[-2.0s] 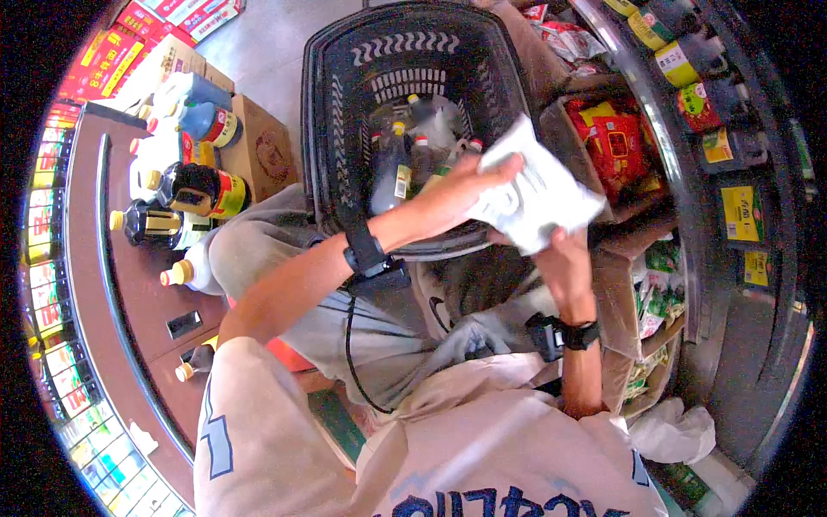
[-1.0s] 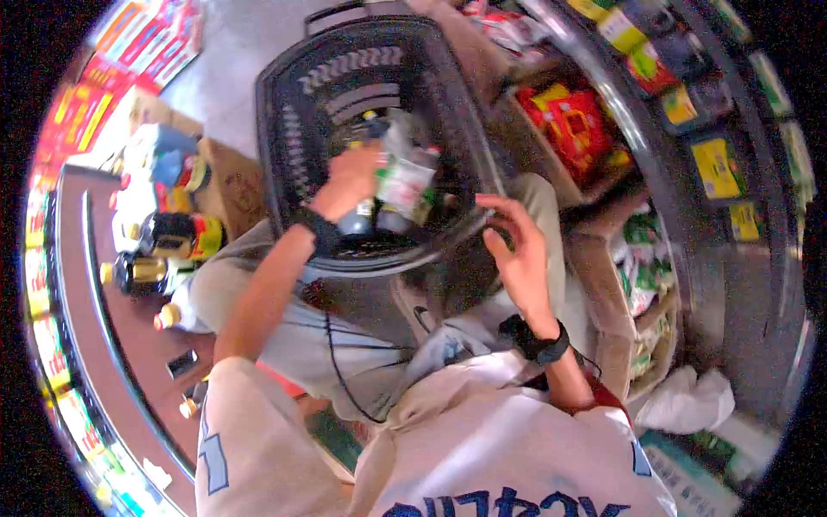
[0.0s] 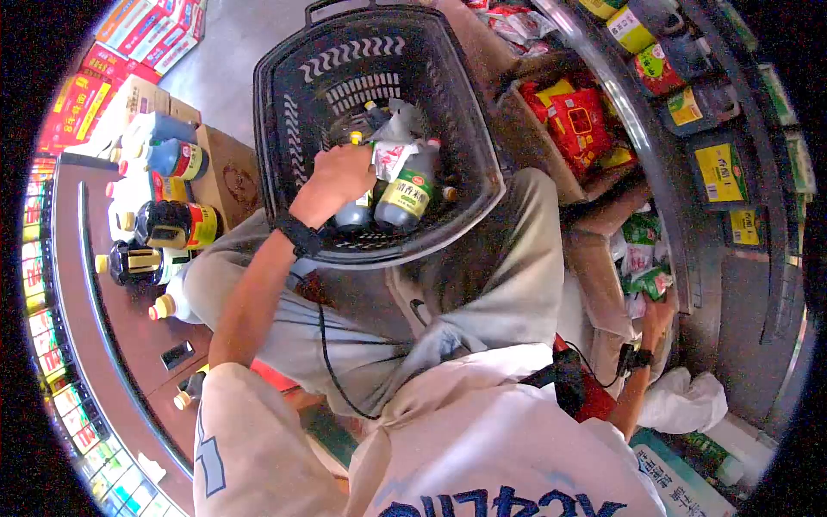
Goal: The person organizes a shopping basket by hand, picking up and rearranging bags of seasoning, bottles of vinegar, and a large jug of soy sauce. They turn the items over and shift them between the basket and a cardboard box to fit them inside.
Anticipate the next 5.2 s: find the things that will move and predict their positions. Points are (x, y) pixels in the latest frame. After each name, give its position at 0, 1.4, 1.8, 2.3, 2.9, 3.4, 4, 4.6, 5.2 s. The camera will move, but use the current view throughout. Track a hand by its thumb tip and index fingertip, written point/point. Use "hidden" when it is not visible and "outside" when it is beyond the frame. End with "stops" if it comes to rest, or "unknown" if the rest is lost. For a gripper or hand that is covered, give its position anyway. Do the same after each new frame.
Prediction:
white and green seasoning bag: (650, 282) (498, 193) (448, 177) (476, 210) (436, 188) (369, 138) (354, 111) stops
red and yellow soy sauce pouch: (578, 124) (578, 124) (578, 124) (578, 124) (578, 124) (578, 124) (578, 124) (577, 127) (496, 162)
left hand: (368, 175)/(359, 169) (473, 210)/(445, 145) (464, 188)/(459, 179) (467, 192)/(453, 158) (443, 169)/(435, 164) (354, 141)/(353, 138) (365, 158)/(362, 159) (370, 150)/(360, 148) (453, 185)/(466, 119)
right hand: (645, 291)/(663, 281) (499, 213)/(500, 199) (417, 250)/(428, 212) (486, 213)/(475, 194) (424, 237)/(439, 186) (519, 235)/(512, 204) (590, 165)/(595, 148) (588, 123)/(598, 120) (528, 157)/(535, 141)

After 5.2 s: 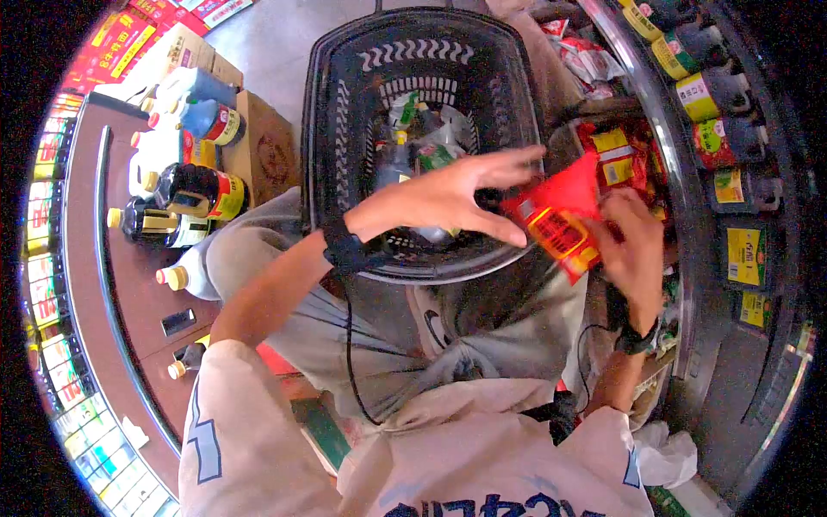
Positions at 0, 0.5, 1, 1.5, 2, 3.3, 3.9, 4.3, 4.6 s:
red and yellow soy sauce pouch: (558, 217) (479, 157) (528, 152) (456, 160) (500, 167) (385, 127) stops
red and yellow soy sauce pouch: (614, 155) (614, 155) (614, 155) (614, 155) (614, 155) (614, 155) (614, 155) (614, 152) (633, 178)
left hand: (520, 239)/(542, 168) (483, 150)/(480, 123) (512, 195)/(482, 118) (445, 119)/(464, 127) (464, 111)/(459, 93) (387, 129)/(392, 123) (405, 96)/(414, 106) (379, 66)/(393, 66) (438, 112)/(454, 111)
right hand: (590, 221)/(602, 209) (516, 175)/(547, 136) (533, 176)/(553, 157) (515, 173)/(547, 128) (520, 175)/(520, 165) (609, 204)/(607, 188) (630, 187)/(623, 180) (619, 169)/(623, 164) (649, 177)/(657, 182)

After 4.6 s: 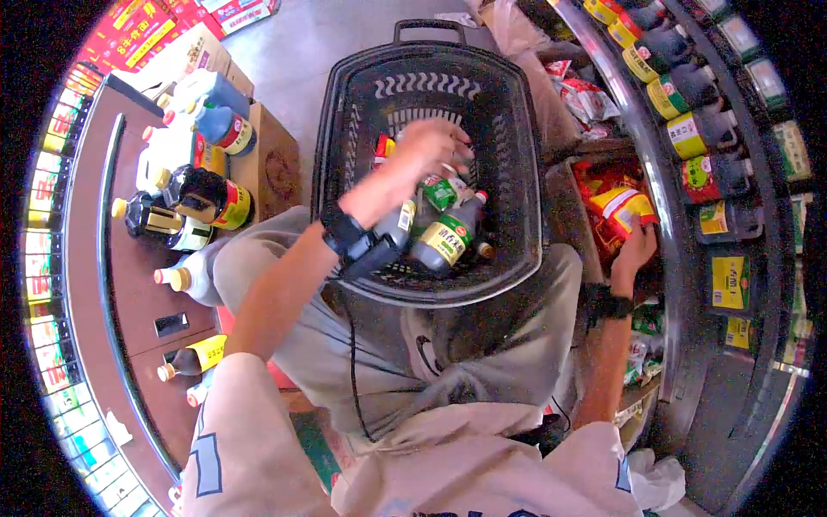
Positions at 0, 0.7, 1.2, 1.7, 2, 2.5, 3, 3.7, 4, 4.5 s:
red and yellow soy sauce pouch: (623, 213) (542, 197) (473, 206) (502, 216) (499, 207) (497, 213) (535, 193) (513, 207) (525, 202) (478, 172)
left hand: (451, 147)/(466, 147) (534, 197)/(529, 186) (494, 145)/(526, 165) (502, 170)/(487, 130) (540, 225)/(528, 173) (517, 193)/(514, 184) (530, 213)/(511, 160) (525, 185)/(526, 186) (519, 190)/(500, 153) (499, 161)/(494, 155)
right hand: (637, 213)/(645, 217) (605, 187)/(607, 207) (560, 214)/(560, 192) (522, 213)/(525, 198) (514, 225)/(529, 190) (545, 212)/(527, 189) (563, 208)/(557, 196) (550, 211)/(532, 195) (555, 204)/(546, 193) (502, 207)/(503, 181)

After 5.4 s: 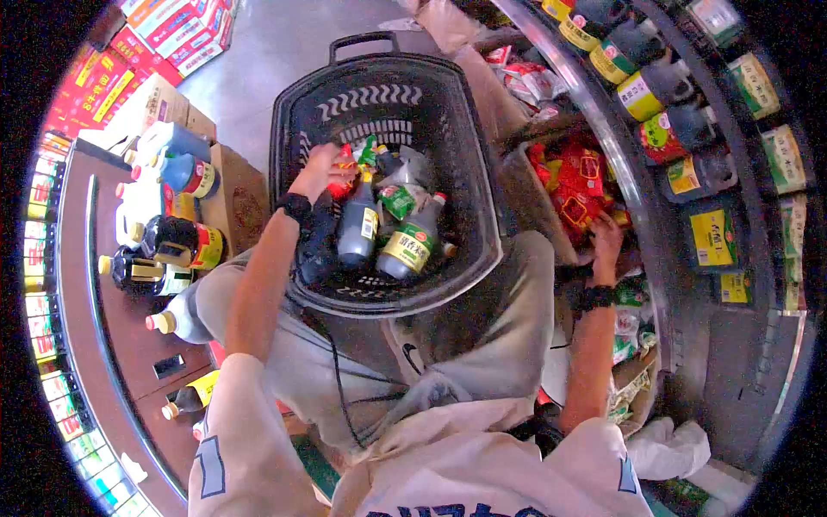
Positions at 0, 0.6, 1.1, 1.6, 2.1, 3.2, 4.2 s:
red and yellow soy sauce pouch: (588, 211) (584, 208) (593, 217) (578, 223) (458, 196) (448, 181) (437, 204)
left hand: (339, 146)/(346, 151) (349, 95)/(364, 104) (390, 112)/(395, 114) (422, 139)/(426, 140) (450, 183)/(449, 165) (474, 238)/(443, 146) (422, 169)/(417, 150)
right hand: (594, 224)/(597, 214) (585, 230)/(587, 219) (603, 218)/(603, 220) (600, 222)/(600, 215) (504, 192)/(492, 179) (448, 210)/(467, 168) (464, 209)/(468, 194)

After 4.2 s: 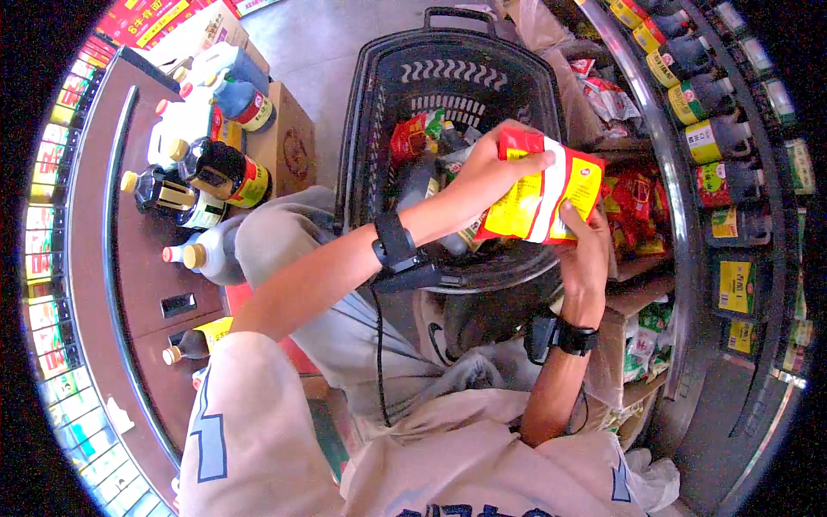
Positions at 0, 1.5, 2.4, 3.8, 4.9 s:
red and yellow soy sauce pouch: (543, 191) (541, 196) (521, 151) (529, 183) (491, 188)
left hand: (551, 155)/(541, 136) (555, 176)/(533, 170) (516, 129)/(522, 141) (525, 160)/(535, 167) (483, 190)/(477, 187)
right hand: (567, 203)/(566, 190) (557, 201)/(555, 185) (571, 193)/(576, 173) (560, 192)/(560, 169) (638, 231)/(637, 221)

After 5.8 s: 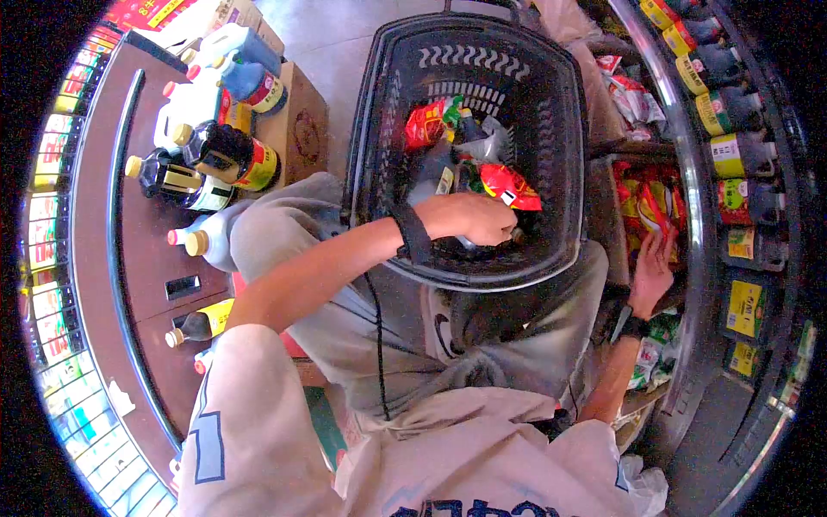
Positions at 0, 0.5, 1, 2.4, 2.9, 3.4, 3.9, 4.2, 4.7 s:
red and yellow soy sauce pouch: (653, 220) (627, 278) (568, 224) (514, 160) (535, 205) (577, 187) (505, 169) (500, 164) (461, 169)
left hand: (506, 237)/(495, 232) (565, 218)/(568, 223) (568, 224)/(557, 233) (537, 144)/(542, 144) (555, 164)/(557, 170) (563, 152)/(568, 141) (525, 154)/(527, 156) (493, 161)/(503, 157) (470, 137)/(473, 134)
right hand: (659, 253)/(669, 230) (637, 352)/(656, 286) (631, 284)/(624, 202) (528, 233)/(531, 176) (558, 222)/(567, 191) (587, 203)/(584, 191) (511, 217)/(519, 179) (563, 211)/(571, 177) (609, 237)/(609, 224)

